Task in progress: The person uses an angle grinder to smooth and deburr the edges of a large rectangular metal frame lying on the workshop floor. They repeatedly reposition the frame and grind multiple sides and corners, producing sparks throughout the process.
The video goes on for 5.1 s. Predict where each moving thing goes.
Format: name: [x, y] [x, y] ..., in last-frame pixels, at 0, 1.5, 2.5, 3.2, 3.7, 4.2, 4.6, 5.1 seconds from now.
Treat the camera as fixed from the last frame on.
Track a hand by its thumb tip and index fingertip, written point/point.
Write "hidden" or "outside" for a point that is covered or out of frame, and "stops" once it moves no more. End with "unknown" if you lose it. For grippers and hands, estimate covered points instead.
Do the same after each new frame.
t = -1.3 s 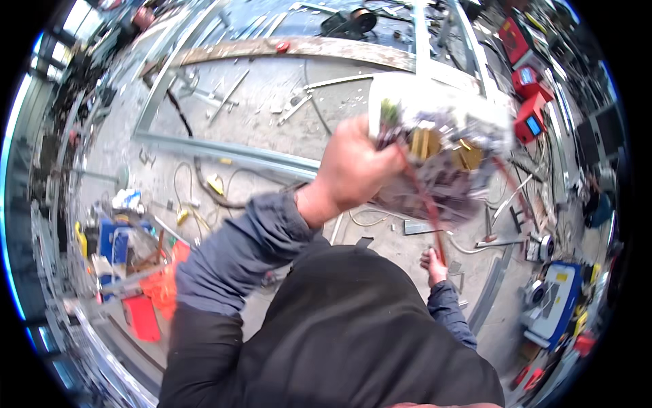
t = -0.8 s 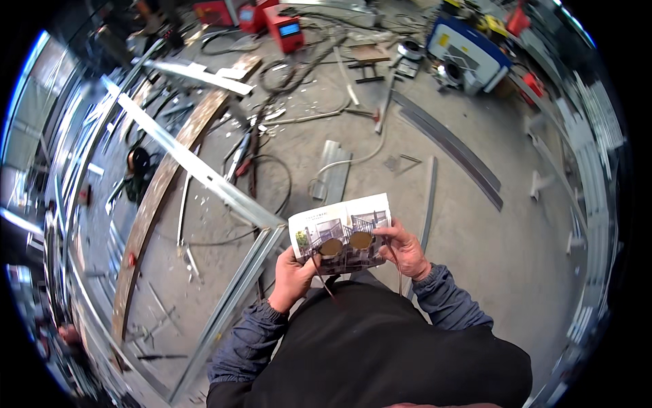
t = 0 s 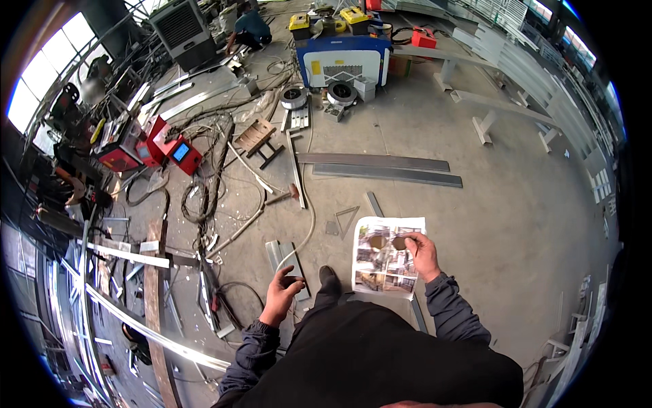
printed brochure with tinted glasses: [387, 256] [350, 89] [316, 3] [329, 13] hidden hidden hidden hidden
left hand: [301, 283]/[293, 267] [271, 185]/[270, 188] [308, 122]/[306, 129] [323, 100]/[323, 109] [336, 112]/[334, 120] [376, 171]/[376, 178] [380, 147]/[380, 152] [393, 183]/[396, 186]
right hand: [407, 240]/[404, 238] [360, 79]/[357, 79] [331, 0]/[330, 0] [339, 19]/[339, 19] [343, 66]/[346, 68] [281, 90]/[281, 93] [261, 148]/[264, 149] [314, 245]/[314, 244]

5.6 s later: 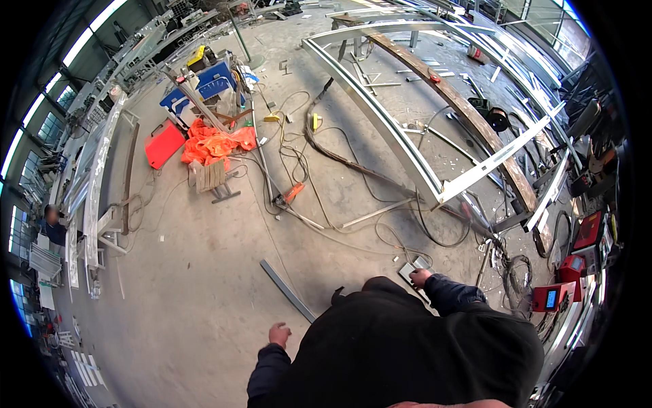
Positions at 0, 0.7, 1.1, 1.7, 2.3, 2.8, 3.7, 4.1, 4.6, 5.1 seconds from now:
orange angle grinder: [291, 194] [291, 194] [291, 194] [295, 194] [269, 184] [226, 137] [337, 144] [351, 120] [345, 87] [312, 61]
left hand: [288, 329]/[285, 323] [238, 249]/[238, 249] [243, 220]/[246, 220] [222, 206]/[222, 206] [230, 208]/[231, 208] [242, 135]/[245, 130] [290, 109]/[316, 111] [296, 79]/[319, 80] [310, 62]/[321, 60] [297, 34]/[301, 40]
right hand: [409, 275]/[409, 277] [299, 178]/[300, 183] [280, 197]/[285, 202] [267, 189]/[268, 190] [267, 167]/[265, 165] [230, 95]/[231, 92] [330, 104]/[332, 108] [333, 72]/[334, 78] [333, 49]/[329, 55] [306, 29]/[304, 35]

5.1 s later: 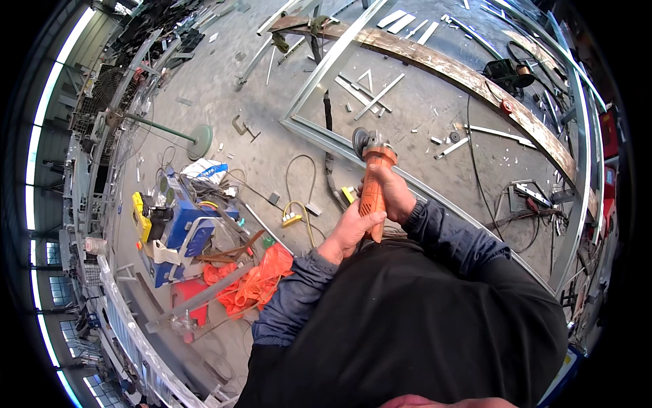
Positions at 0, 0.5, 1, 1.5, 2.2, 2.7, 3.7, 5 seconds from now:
orange angle grinder: [375, 182] [334, 119] [322, 79] [314, 70] [318, 88] [318, 87] [321, 85] [321, 73]
left hand: [383, 212]/[380, 199] [343, 132]/[350, 142] [326, 87]/[335, 97] [316, 79]/[325, 87] [318, 91]/[325, 99] [317, 88]/[324, 96] [318, 89]/[325, 95] [323, 84]/[332, 93]
right hand: [374, 166]/[367, 172] [333, 112]/[333, 125] [312, 93]/[313, 98] [302, 90]/[302, 94] [305, 109]/[304, 113] [303, 109]/[301, 112] [302, 106]/[302, 110] [305, 87]/[307, 94]

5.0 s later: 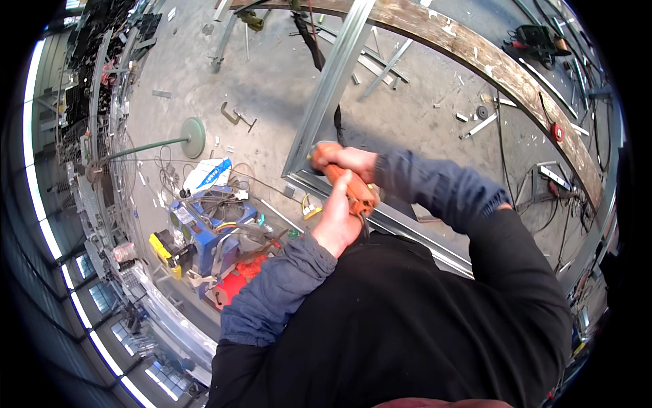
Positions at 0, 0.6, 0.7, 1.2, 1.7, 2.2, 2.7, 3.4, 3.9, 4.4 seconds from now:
orange angle grinder: [344, 181] [320, 188] [307, 197] [305, 194] stops
left hand: [345, 171]/[358, 174] [310, 191]/[340, 191] [302, 194]/[332, 193] [296, 193]/[331, 189] stops
right hand: [319, 162]/[323, 168] [313, 206]/[332, 192] [305, 210]/[323, 197] [301, 208]/[319, 194] [301, 211]/[313, 195] [304, 207]/[320, 192] [304, 205]/[313, 193] [302, 209]/[315, 194] [302, 206]/[320, 190] [304, 206]/[318, 190]

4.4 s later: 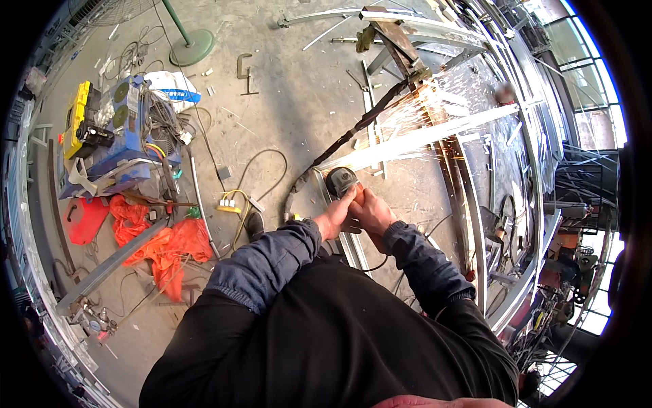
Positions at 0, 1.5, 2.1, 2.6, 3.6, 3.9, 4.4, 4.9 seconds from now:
orange angle grinder: [350, 194] [358, 193] [352, 190] [335, 187] [341, 179] [330, 180] [342, 181] [340, 179]
left hand: [353, 188]/[365, 206] [357, 190]/[368, 206] [351, 186]/[362, 202] [337, 180]/[349, 196] [341, 174]/[356, 189] [327, 175]/[346, 191] [342, 174]/[357, 191] [341, 174]/[357, 192]
right hand: [351, 204]/[361, 200] [357, 203]/[369, 203] [350, 200]/[363, 200] [336, 198]/[348, 195] [341, 188]/[356, 187] [329, 188]/[345, 187] [341, 189]/[355, 187] [340, 191]/[351, 187]

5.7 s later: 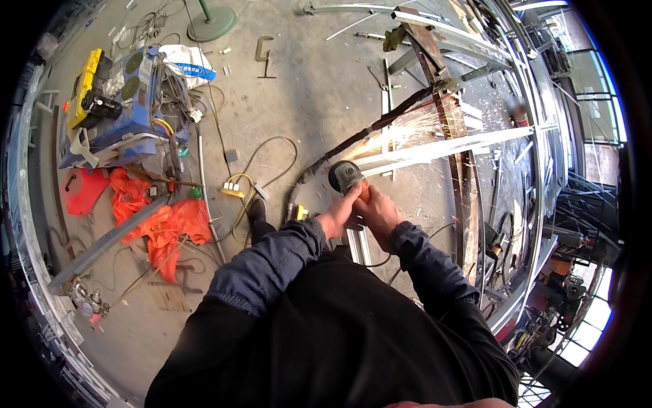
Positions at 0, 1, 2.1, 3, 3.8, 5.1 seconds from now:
orange angle grinder: [356, 189] [346, 195] [349, 282] [358, 334] [351, 302] hidden
left hand: [357, 182]/[369, 199] [349, 189]/[357, 207] [302, 242]/[301, 243] [322, 337]/[343, 338] [321, 320]/[330, 302] [244, 227]/[237, 220]
right hand: [356, 199]/[366, 195] [345, 206]/[357, 203] [335, 285]/[346, 283] [368, 327]/[362, 321] [338, 319]/[348, 299] [332, 288]/[352, 279]

